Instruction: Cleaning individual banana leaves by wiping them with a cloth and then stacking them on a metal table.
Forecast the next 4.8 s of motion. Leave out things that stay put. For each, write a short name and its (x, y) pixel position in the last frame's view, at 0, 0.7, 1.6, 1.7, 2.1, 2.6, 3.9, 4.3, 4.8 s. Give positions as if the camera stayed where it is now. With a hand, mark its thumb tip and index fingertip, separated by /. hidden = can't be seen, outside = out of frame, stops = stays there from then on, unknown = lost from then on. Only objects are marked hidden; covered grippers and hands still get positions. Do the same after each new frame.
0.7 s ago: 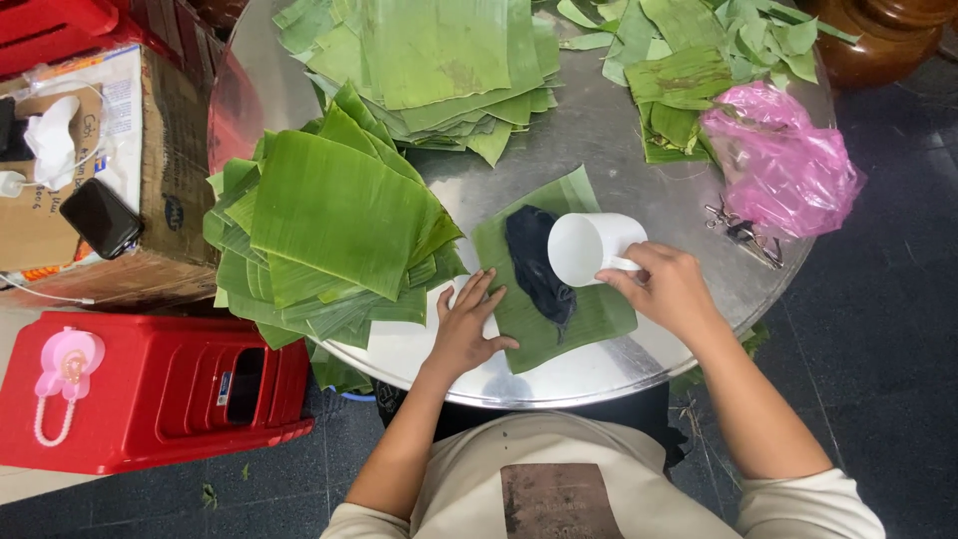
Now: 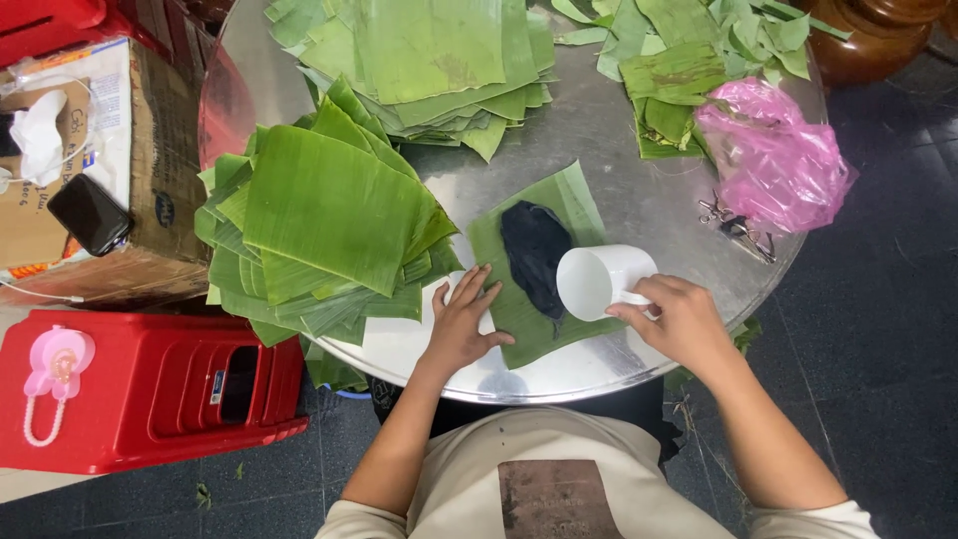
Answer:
white plastic mug: (605, 281) (669, 237) (712, 208) stops
dark cloth: (534, 256) (534, 256) (543, 244) (550, 243) (495, 256) (533, 206) (524, 291) (578, 212) (589, 167)
left hand: (517, 344)/(500, 286) (517, 343)/(500, 286) (518, 339)/(498, 281) (516, 341)/(495, 276) (516, 347)/(460, 254) (514, 327)/(488, 267) (531, 357)/(493, 280) (530, 355)/(491, 278) (523, 368)/(532, 351)
right hand: (609, 307)/(638, 313) (693, 255)/(693, 275) (543, 248)/(531, 222) (541, 237)/(543, 180) (473, 267)/(465, 236) (536, 209)/(513, 191) (513, 348)/(501, 302) (587, 231)/(560, 219) (596, 149)/(582, 132)

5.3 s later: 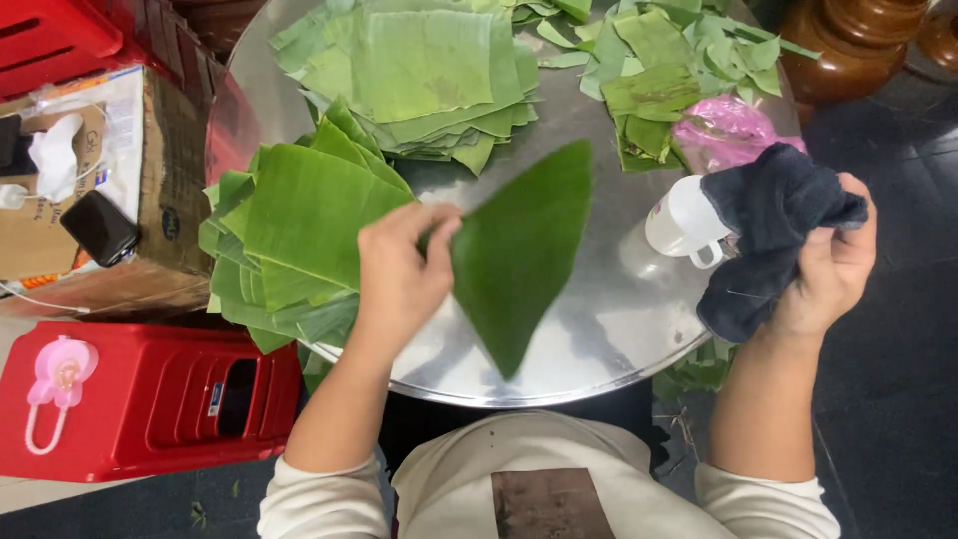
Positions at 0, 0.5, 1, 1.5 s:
dark cloth: (771, 225) (463, 238) (484, 263) (548, 303)
square-cut banana leaf: (521, 252) (523, 279) stops
left hand: (452, 220)/(464, 219) (422, 271)/(424, 265) (429, 268)/(427, 259) (470, 264)/(452, 224)
right hand: (821, 224)/(838, 185) (467, 243)/(446, 238) (475, 282)/(459, 267) (536, 327)/(512, 300)

